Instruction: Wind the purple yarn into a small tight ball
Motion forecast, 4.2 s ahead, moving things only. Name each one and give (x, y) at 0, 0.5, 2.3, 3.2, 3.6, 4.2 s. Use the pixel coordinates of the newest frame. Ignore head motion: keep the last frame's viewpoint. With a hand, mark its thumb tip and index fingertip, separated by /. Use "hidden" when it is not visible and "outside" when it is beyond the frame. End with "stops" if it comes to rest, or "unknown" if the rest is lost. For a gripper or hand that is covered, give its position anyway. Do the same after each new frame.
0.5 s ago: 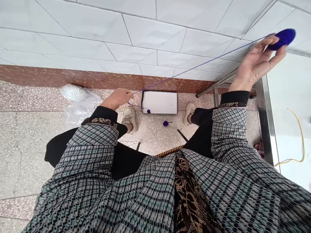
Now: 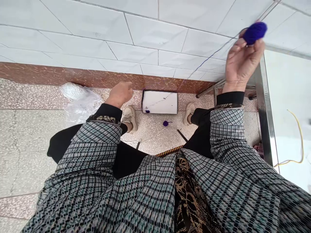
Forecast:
large purple yarn ball: (255, 33) (174, 65) hidden (281, 37) (174, 70) (196, 46)
left hand: (131, 90)/(134, 87) (167, 66)/(176, 65) (152, 89)/(150, 93) (137, 93)/(133, 95) (156, 79)/(160, 64) (148, 85)/(147, 90)
right hand: (256, 32)/(271, 21) (165, 58)/(174, 59) unknown

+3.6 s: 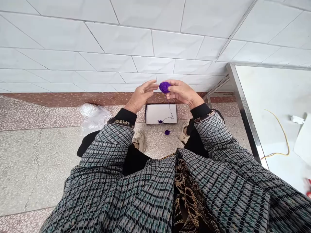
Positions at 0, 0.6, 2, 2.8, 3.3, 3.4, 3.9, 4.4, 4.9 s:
large purple yarn ball: (165, 87) (179, 70) (169, 80) (209, 55) (259, 58) (256, 55) (178, 71) (169, 75) (164, 98)
left hand: (154, 95)/(156, 83) (148, 100)/(148, 103) (139, 91)/(142, 82) (139, 105)/(137, 108) (123, 101)/(121, 102) (117, 90)/(118, 91) (132, 89)/(135, 85) (157, 90)/(160, 92) (156, 98)/(154, 102)
right hand: (161, 92)/(162, 91) (178, 63)/(179, 72) (163, 77)/(169, 79) (208, 49)/(208, 57) (214, 79)/(229, 75) (221, 74)/(230, 71) (175, 65)/(180, 72) (161, 71)/(171, 76) (163, 98)/(162, 93)

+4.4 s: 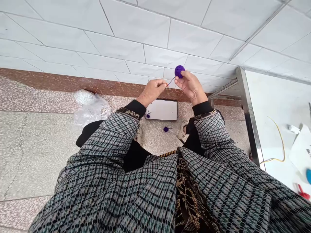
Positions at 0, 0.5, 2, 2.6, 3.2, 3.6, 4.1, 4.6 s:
large purple yarn ball: (180, 71) (171, 94) (170, 100) (261, 54) (203, 67) (178, 77) (254, 58) (207, 61)
left hand: (165, 85)/(167, 88) (163, 93)/(161, 97) (164, 96)/(160, 98) (156, 93)/(150, 95) (154, 92)/(158, 88) (169, 85)/(172, 89) (141, 100)/(130, 100) (147, 90)/(149, 93)
right hand: (173, 66)/(182, 72) (170, 95)/(170, 89) (169, 99)/(171, 91) (209, 75)/(212, 78) (201, 69)/(198, 64) (177, 70)/(179, 75) (244, 74)/(251, 73) (203, 61)/(204, 62)

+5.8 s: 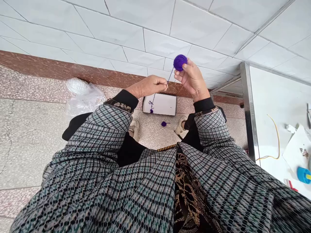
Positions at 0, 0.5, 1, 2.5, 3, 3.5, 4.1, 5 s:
large purple yarn ball: (180, 63) (179, 63) (177, 66) (181, 72) (221, 50) (203, 58) (177, 72) (187, 62)
left hand: (164, 88)/(162, 92) (165, 93)/(163, 96) (166, 94)/(163, 97) (158, 84)/(163, 79) (148, 88)/(147, 91) (147, 89)/(151, 87) (166, 88)/(166, 93) (161, 85)/(158, 89)
right hand: (174, 63)/(177, 63) (175, 65)/(179, 64) (174, 66)/(179, 64) (175, 71)/(177, 70) (219, 45)/(217, 46) (200, 54)/(205, 59) (175, 76)/(178, 69) (179, 66)/(182, 61)

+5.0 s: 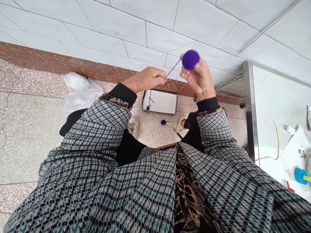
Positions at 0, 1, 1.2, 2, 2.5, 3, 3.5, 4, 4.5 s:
large purple yarn ball: (190, 60) (181, 91) (235, 46) (294, 56) (196, 61) (183, 63) (176, 78) (169, 89) (174, 85)
left hand: (163, 83)/(160, 86) (164, 85)/(160, 87) (166, 86)/(158, 89) (145, 63)/(144, 67) (149, 68)/(145, 67) (167, 79)/(168, 84) (166, 97)/(162, 100) (162, 86)/(158, 88) (165, 93)/(162, 95)
right hand: (182, 63)/(185, 59) (181, 97)/(178, 81) (242, 48)/(240, 38) (258, 62)/(249, 78) (194, 63)/(192, 55) (183, 52)/(185, 63) (175, 81)/(176, 74) (171, 96)/(168, 84) (173, 89)/(172, 81)

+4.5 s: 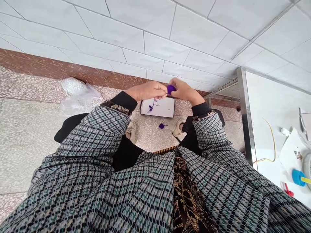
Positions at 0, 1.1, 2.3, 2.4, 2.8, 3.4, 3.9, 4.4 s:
large purple yarn ball: (171, 89) (172, 95) (179, 78) (177, 79) (176, 73) (167, 90) (166, 94) (168, 96)
left hand: (163, 97)/(159, 100) (155, 82)/(144, 85) unknown
right hand: (170, 94)/(169, 86) (169, 100)/(173, 90) (174, 79)/(178, 76) (173, 79)/(178, 75) (172, 70)/(177, 71) (166, 95)/(166, 86) (164, 99)/(166, 89) (164, 100)/(169, 88)

